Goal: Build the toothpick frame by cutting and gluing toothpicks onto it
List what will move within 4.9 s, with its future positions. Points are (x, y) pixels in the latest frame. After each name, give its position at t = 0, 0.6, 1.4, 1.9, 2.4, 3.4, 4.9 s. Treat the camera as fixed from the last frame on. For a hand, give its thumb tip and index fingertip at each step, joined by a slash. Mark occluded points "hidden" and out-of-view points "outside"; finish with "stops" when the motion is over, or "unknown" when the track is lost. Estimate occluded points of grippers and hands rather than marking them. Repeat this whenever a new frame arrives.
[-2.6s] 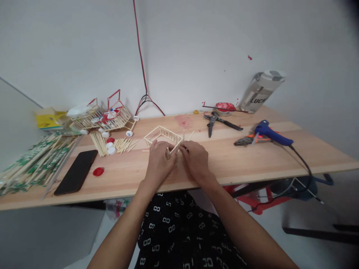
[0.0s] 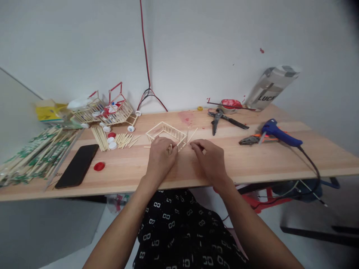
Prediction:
toothpick frame: (167, 134) (167, 134) (167, 139) (170, 147) stops
blue hot glue gun: (274, 130) (273, 130) (260, 137) (229, 157) (230, 159) (233, 163) (231, 165)
left hand: (175, 147)/(177, 150) (178, 147)/(177, 149) (169, 145)/(170, 149) (167, 149)/(166, 152) (170, 148)/(170, 154) (170, 148)/(169, 155) (170, 150)/(169, 157)
right hand: (194, 144)/(191, 146) (279, 136)/(285, 128) (253, 146)/(246, 149) (222, 166)/(216, 167) (221, 167)/(216, 168) (222, 168)/(223, 172) (219, 164)/(225, 171)

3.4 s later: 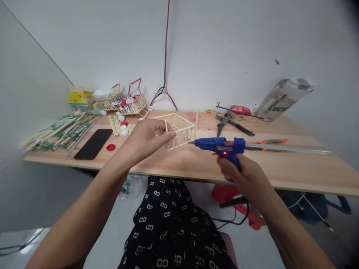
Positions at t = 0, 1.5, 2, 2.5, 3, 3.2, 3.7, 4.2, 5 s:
blue hot glue gun: (225, 146) (225, 145) (221, 146) (222, 146) (235, 164) (268, 139) (282, 141) (278, 142) (278, 142)
left hand: (176, 133)/(173, 140) (175, 135)/(173, 142) (174, 134)/(172, 140) (174, 136)/(173, 141) (172, 130)/(172, 134) (170, 127)/(172, 132) (173, 127)/(173, 131) (174, 128)/(174, 132) (172, 134)/(175, 137)
right hand: (219, 159)/(220, 165) (217, 156)/(222, 165) (214, 158)/(217, 164) (215, 157)/(216, 161) (222, 172)/(222, 170) (249, 151)/(246, 148) (276, 145)/(285, 141) (283, 144)/(293, 136) (195, 128)/(189, 125)

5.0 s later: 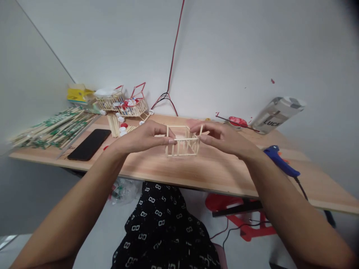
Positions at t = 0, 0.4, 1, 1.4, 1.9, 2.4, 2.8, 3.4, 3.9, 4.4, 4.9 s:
toothpick frame: (183, 141) (180, 139) (180, 139) (177, 136) stops
left hand: (176, 142)/(178, 145) (173, 138)/(175, 139) (172, 138)/(173, 138) (170, 138)/(173, 138) (168, 138)/(171, 139) (169, 138)/(172, 138) (170, 139)/(171, 140) stops
right hand: (198, 137)/(192, 134) (192, 138)/(188, 137) (192, 146)/(194, 139) (184, 146)/(184, 135) (185, 143)/(185, 128) (184, 142)/(182, 126) (182, 146)/(180, 138) (181, 147)/(183, 145) (181, 147)/(184, 146) stops

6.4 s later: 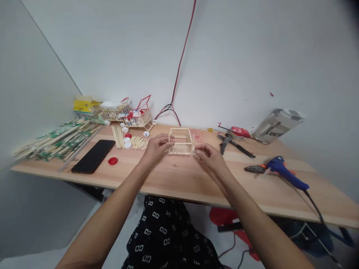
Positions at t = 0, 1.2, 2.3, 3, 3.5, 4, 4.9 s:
short toothpick piece: hidden hidden (163, 154) (178, 162) (191, 169) (188, 169) (194, 166)
left hand: (174, 143)/(174, 144) (176, 148)/(177, 149) (161, 153)/(164, 155) (192, 175)/(193, 178) (193, 170)/(192, 169) (192, 170)/(189, 173) (169, 154)/(168, 151)
right hand: (196, 152)/(196, 150) (194, 154)/(193, 155) (203, 155)/(199, 150) (219, 144)/(212, 148) (196, 170)/(194, 171) (192, 172)/(191, 174) (196, 169)/(196, 172)

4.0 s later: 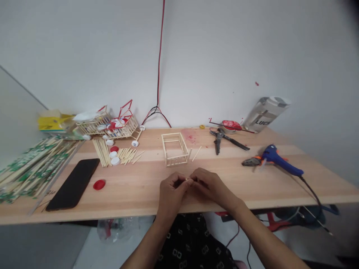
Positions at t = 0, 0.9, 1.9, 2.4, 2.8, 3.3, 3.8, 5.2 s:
short toothpick piece: (187, 179) (192, 174) (192, 173) (192, 172) (192, 173) (195, 168) (195, 173) (196, 171)
left hand: (191, 180)/(189, 184) (163, 168)/(162, 163) (180, 157)/(183, 155) (181, 155)/(187, 156) (180, 156)/(186, 157) (185, 160)/(190, 154) (199, 174)/(199, 175) (198, 176)/(200, 174)
right hand: (192, 182)/(190, 184) (196, 177)/(195, 180) stops

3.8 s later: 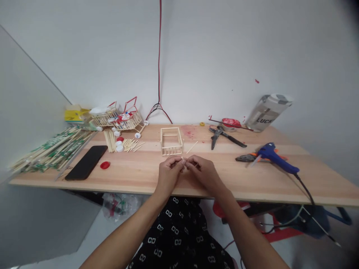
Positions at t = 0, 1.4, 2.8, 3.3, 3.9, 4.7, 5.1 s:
blue hot glue gun: (270, 152) hidden (220, 168) (221, 168) (220, 168) (220, 170) (221, 166)

